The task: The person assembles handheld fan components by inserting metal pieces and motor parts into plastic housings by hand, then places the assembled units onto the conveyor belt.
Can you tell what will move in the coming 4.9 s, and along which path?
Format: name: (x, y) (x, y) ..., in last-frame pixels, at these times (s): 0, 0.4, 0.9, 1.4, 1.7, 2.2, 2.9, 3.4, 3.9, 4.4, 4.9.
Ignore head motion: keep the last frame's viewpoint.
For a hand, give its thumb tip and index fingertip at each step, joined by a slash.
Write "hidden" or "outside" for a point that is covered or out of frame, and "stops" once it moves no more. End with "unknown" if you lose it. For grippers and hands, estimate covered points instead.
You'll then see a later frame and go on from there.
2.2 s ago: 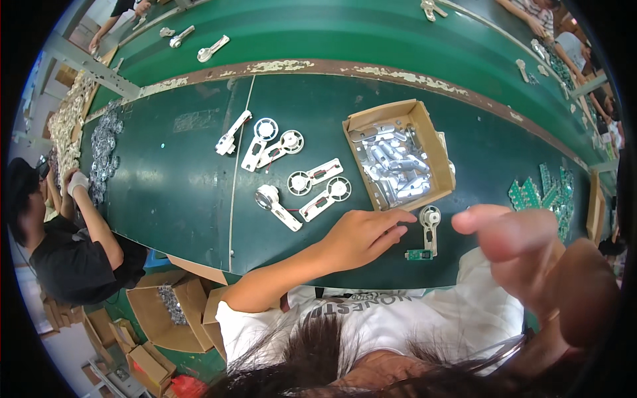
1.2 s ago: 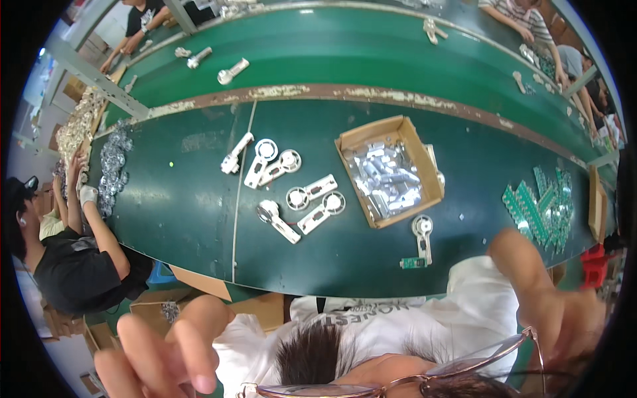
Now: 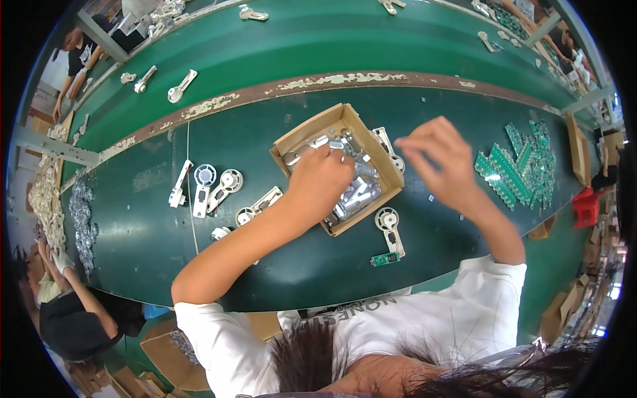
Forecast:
white plastic fan housing with motor: (182, 87) (182, 87) (182, 87) (182, 87) (182, 87) (182, 87) (182, 87) (250, 54) (290, 196) (291, 201) (297, 169)
silver oval cover plate: hidden (313, 207) (305, 213) (306, 206) (303, 216) (310, 215) (312, 213) (302, 208) (307, 212) (312, 216) (316, 220)
left hand: (342, 180)/(343, 168) (310, 213)/(301, 207) (302, 216)/(300, 206) (299, 215)/(308, 206) (302, 218)/(311, 209) (310, 222)/(317, 223) (305, 219)/(318, 208) (292, 212)/(307, 205) (301, 220)/(317, 217) (303, 220)/(318, 226) (304, 220)/(321, 220)
right hand: (410, 153)/(407, 141) (384, 162)/(382, 160) (377, 156)/(374, 151) (316, 212)/(315, 206) (318, 215)/(307, 209) (318, 214)/(314, 206) (296, 83)/(287, 74) (243, 54)/(247, 41) (292, 210)/(287, 184) (293, 210)/(287, 189) (300, 168)/(297, 155)

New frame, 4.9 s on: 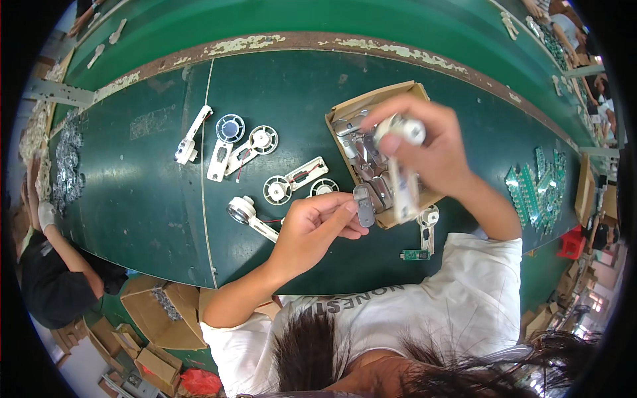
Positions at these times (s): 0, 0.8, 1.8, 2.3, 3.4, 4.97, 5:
white plastic fan housing with motor: (402, 159) (373, 36) outside stops
white plastic fan housing with motor: outside outside (363, 47) (366, 191) (370, 195) (363, 175) (363, 176)
silver oval cover plate: (363, 205) (350, 201) (347, 197) hidden hidden hidden hidden
left hand: (352, 204)/(366, 205) (337, 199)/(351, 205) (336, 194)/(350, 197) (349, 204)/(362, 204) (363, 220)/(365, 211) (354, 201)/(366, 186) (354, 202)/(365, 186)
right hand: (376, 148)/(370, 129) (353, 31)/(358, 20) (348, 59)/(339, 38) (350, 193)/(343, 163) (351, 193)/(342, 161) (374, 224)/(369, 209) (375, 221)/(370, 208)

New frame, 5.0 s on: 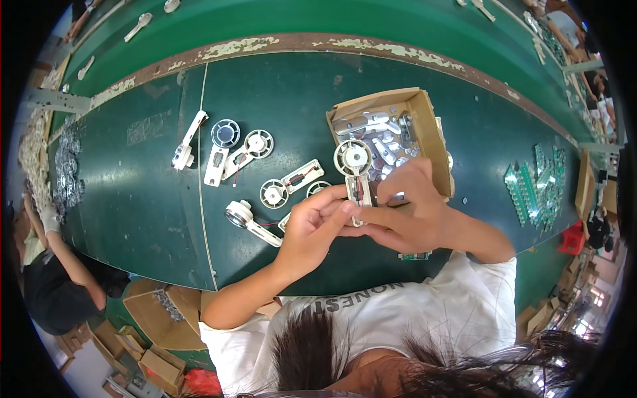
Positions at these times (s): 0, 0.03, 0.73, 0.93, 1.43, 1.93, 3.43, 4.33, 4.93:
white plastic fan housing with motor: (356, 179) (357, 180) (366, 179) (359, 179) (366, 181) (366, 182) (383, 195) (388, 211) outside
left hand: (349, 205)/(361, 189) (349, 205)/(361, 188) (354, 210)/(364, 195) (351, 206)/(361, 190) (354, 213)/(363, 190) (355, 212)/(365, 195) (366, 229)/(380, 198) (373, 268)/(373, 251) (336, 205)/(341, 176)
right hand: (369, 226)/(363, 212) (371, 223)/(364, 212) (371, 229)/(362, 225) (377, 223)/(384, 209) (377, 212)/(372, 193) (382, 194)/(381, 160) (378, 175)/(377, 172) (379, 182)/(379, 178) outside

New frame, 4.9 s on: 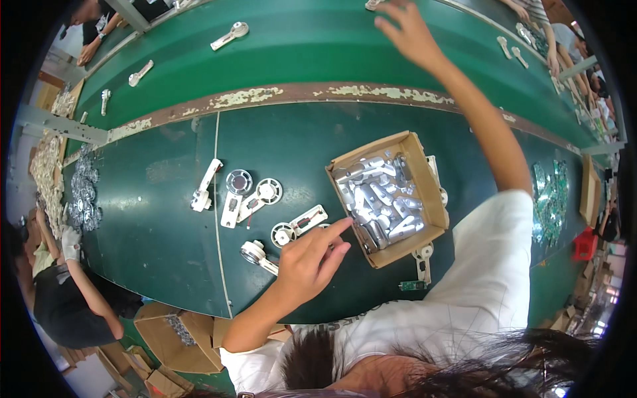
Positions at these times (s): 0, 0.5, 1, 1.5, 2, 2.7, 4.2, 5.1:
white plastic fan housing with motor: (374, 4) (426, 12) hidden hidden hidden hidden hidden hidden
white plastic fan housing with motor: (231, 35) (231, 35) (231, 35) hidden hidden hidden (341, 21) (376, 219)
silver oval cover plate: hidden hidden (394, 188) (367, 235) (369, 235) (369, 238) (365, 238) hidden
left hand: (343, 244)/(348, 219) (372, 221)/(383, 205) (377, 188)/(377, 181) (360, 238)/(360, 230) (365, 244)/(367, 232) (363, 244)/(364, 240) (359, 239)/(359, 239) (358, 238)/(371, 239)
right hand: (379, 23)/(373, 3) (428, 213)/(426, 208) (413, 196)/(417, 190) (387, 249)/(386, 241) (378, 244)/(378, 230) (379, 239)/(379, 235) (353, 20)/(352, 0) (366, 225)/(363, 187)

